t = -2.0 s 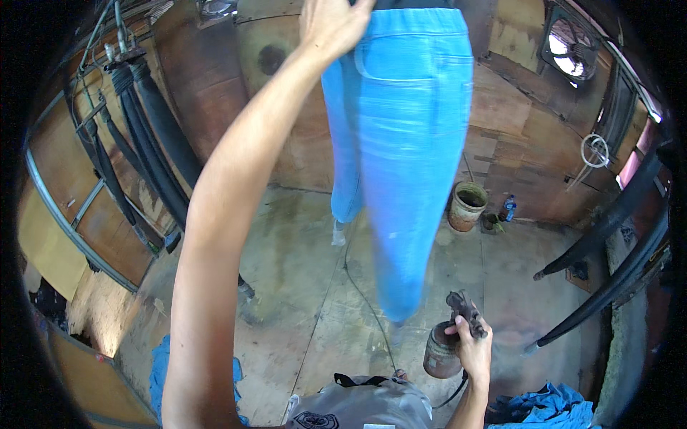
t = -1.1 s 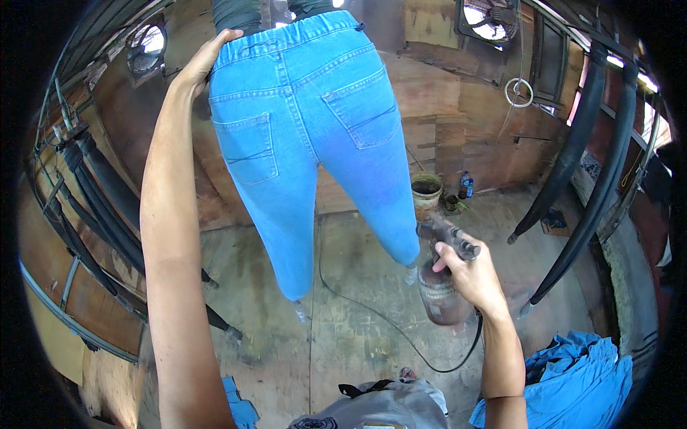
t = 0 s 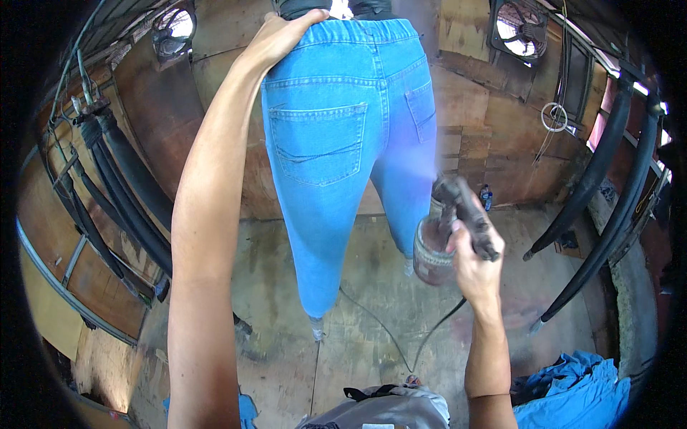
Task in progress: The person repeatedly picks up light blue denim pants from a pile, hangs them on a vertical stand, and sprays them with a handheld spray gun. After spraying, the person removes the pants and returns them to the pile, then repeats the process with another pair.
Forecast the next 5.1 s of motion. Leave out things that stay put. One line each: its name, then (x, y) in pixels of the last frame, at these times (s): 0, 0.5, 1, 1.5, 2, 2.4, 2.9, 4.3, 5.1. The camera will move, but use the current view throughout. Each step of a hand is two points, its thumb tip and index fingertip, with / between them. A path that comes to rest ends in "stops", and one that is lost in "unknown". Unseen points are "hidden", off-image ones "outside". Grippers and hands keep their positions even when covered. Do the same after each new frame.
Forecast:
light blue denim pants: (349, 145) (349, 147) (355, 151) (354, 159) (342, 149) (355, 135) (361, 142) (363, 134) (363, 134)
metal spray gun with canister: (451, 227) (443, 242) (405, 291) (396, 316) (401, 242) (399, 336) (484, 306) (524, 204) (524, 204)
black two-legged hanging pants form: (354, 139) (355, 142) (361, 146) (360, 154) (345, 143) (355, 120) (349, 121) (360, 126) (360, 126)
left hand: (328, 20)/(307, 17) (346, 7)/(318, 2) (353, 9)/(258, 5) (353, 15)/outside (316, 21)/(250, 14) (308, 30)/(280, 31) outside (380, 355)/(376, 350) (306, 320)/(303, 320)
right hand: (456, 228)/(463, 195) (459, 254)/(466, 214) (410, 283)/(416, 249) (397, 299)/(400, 268) (429, 238)/(422, 244) (399, 332)/(398, 315) (482, 301)/(486, 279) (528, 254)/(540, 238) (459, 273)/(456, 274)

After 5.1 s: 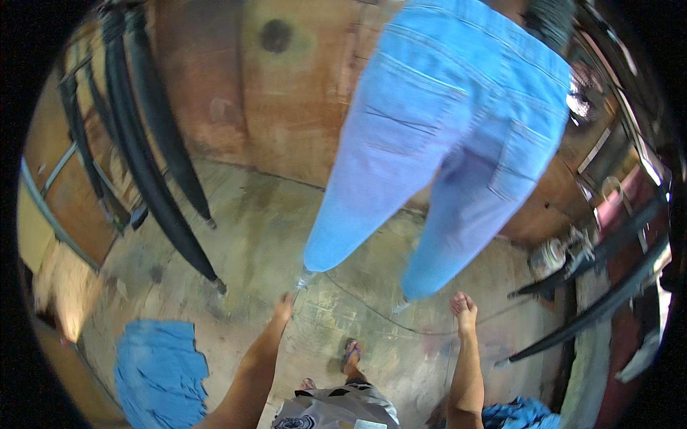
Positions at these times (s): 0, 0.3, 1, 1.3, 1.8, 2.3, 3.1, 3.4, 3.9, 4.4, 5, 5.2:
light blue denim pants: (445, 134) (446, 138) (423, 184) (433, 195) (462, 177) (455, 168) (420, 149) (428, 152) (454, 263) (410, 363) (276, 409) (243, 406)
left hand: (289, 296)/(285, 295) (308, 234)/(318, 241) (316, 282)/(314, 293) (308, 282)/(305, 292) (291, 272)/(292, 279) (311, 293)/(313, 294) (294, 294)/(293, 300) (313, 268)/(309, 277) (321, 328)/(319, 334) (294, 400)/(293, 405) (256, 427)/(257, 426) (190, 416)/(196, 424)
right hand: (460, 295)/(456, 294) (441, 282)/(429, 286) (424, 253)/(418, 257) (426, 282)/(422, 284) (430, 337)/(426, 335) (426, 336)/(422, 335) (418, 324)/(416, 323) (406, 289)/(409, 296) (392, 348)/(396, 347) (341, 417)/(341, 423) (305, 396)/(320, 398) (246, 390)/(261, 388)

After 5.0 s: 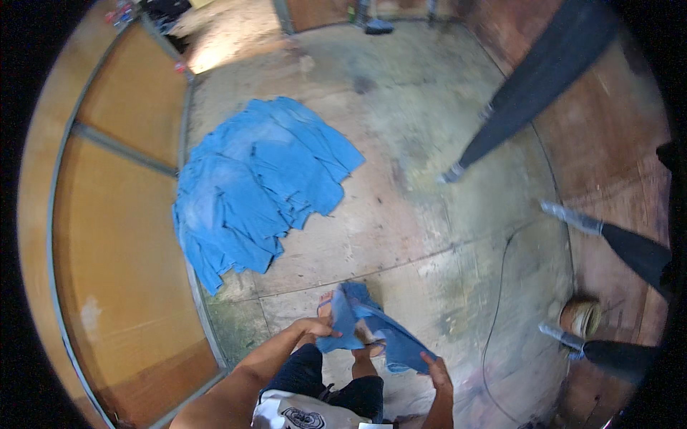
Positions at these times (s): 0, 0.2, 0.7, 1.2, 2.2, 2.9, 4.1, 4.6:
light blue denim pants: (374, 327) (351, 298) (144, 186) (305, 335) stops
left hand: (341, 331)/(336, 322) (289, 270)/(283, 279) (70, 278)/(76, 265) (285, 332)/(287, 328) (378, 390)/(372, 387) outside outside outside
right hand: (423, 352)/(424, 359) (406, 317)/(412, 321) (262, 222)/(271, 235) (414, 353)/(413, 353) outside outside outside outside

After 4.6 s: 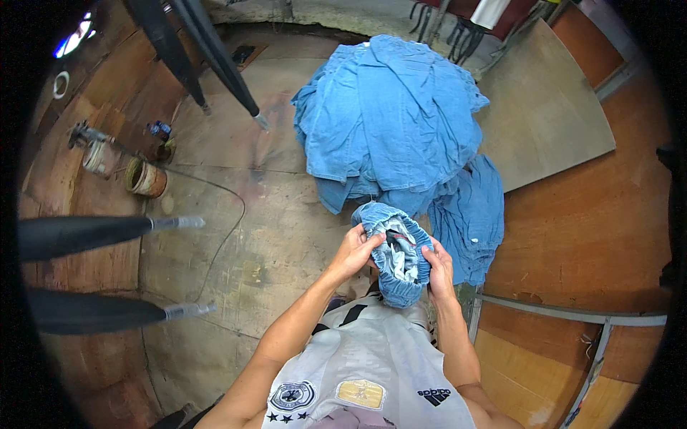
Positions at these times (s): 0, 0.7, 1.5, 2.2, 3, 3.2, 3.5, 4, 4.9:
light blue denim pants: (395, 255) (496, 209) (480, 189) (480, 189) (480, 189) (480, 189) hidden hidden hidden
light blue denim pants: (392, 118) (392, 118) (376, 113) (402, 119) (300, 249) (318, 261) (319, 290) (283, 290) (224, 287)
left hand: (386, 234)/(385, 229) (419, 214)/(421, 211) (373, 160)/(357, 168) (458, 229)/(448, 236) (340, 281)/(314, 253) (353, 317)/(333, 290) (310, 344)/(288, 344) (253, 330)/(266, 335) (207, 328)/(205, 323)
right hand: (423, 246)/(420, 235) (536, 207)/(530, 198) (475, 286)/(469, 292) (438, 124)/(427, 125) (335, 208)/(321, 208) (297, 258)/(277, 233) (306, 284)/(291, 270) (237, 284)/(250, 270) (192, 269)/(198, 268)

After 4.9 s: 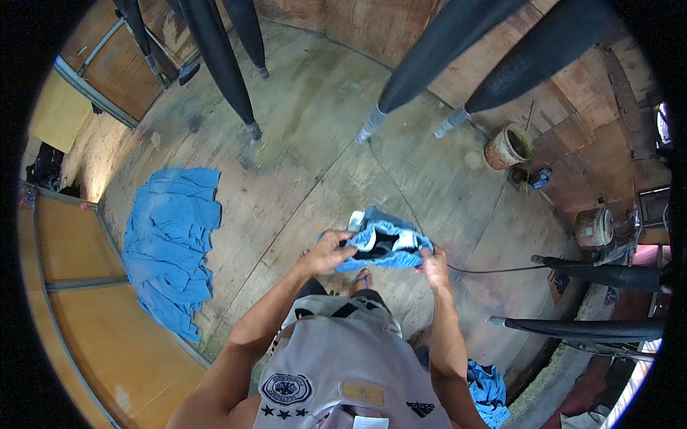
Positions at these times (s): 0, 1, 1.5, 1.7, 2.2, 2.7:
light blue denim pants: (381, 245) (382, 235) (328, 191) (337, 171) (400, 197) (506, 72)
left hand: (355, 252)/(361, 244) (306, 246)/(305, 250) (293, 168)/(292, 172) (309, 151)/(308, 154) (372, 143)/(371, 147) outside
right hand: (422, 249)/(418, 248) (443, 236)/(442, 240) (370, 170)/(371, 169) (401, 170)/(403, 168) (459, 204)/(456, 208) (611, 74)/(608, 91)

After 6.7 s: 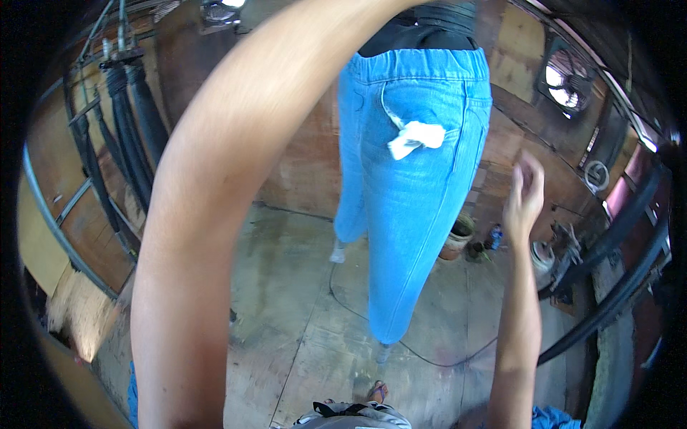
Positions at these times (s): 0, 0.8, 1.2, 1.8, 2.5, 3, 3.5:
metal spray gun with canister: (553, 253) (543, 255) (544, 267) (459, 360) (461, 328) (513, 304) (426, 367)
light blue denim pants: hidden (414, 187) (398, 180) (389, 180) (397, 194) (393, 186) (399, 181)
black two-legged hanging pants form: hidden (414, 171) (397, 170) (391, 170) (400, 184) (394, 181) (400, 175)
right hand: (518, 169)/(525, 156) (555, 257)/(554, 254) (576, 244)/(560, 250) (470, 337)/(472, 327) (471, 312)/(476, 291) (534, 310)/(530, 287) (424, 343)/(428, 330)

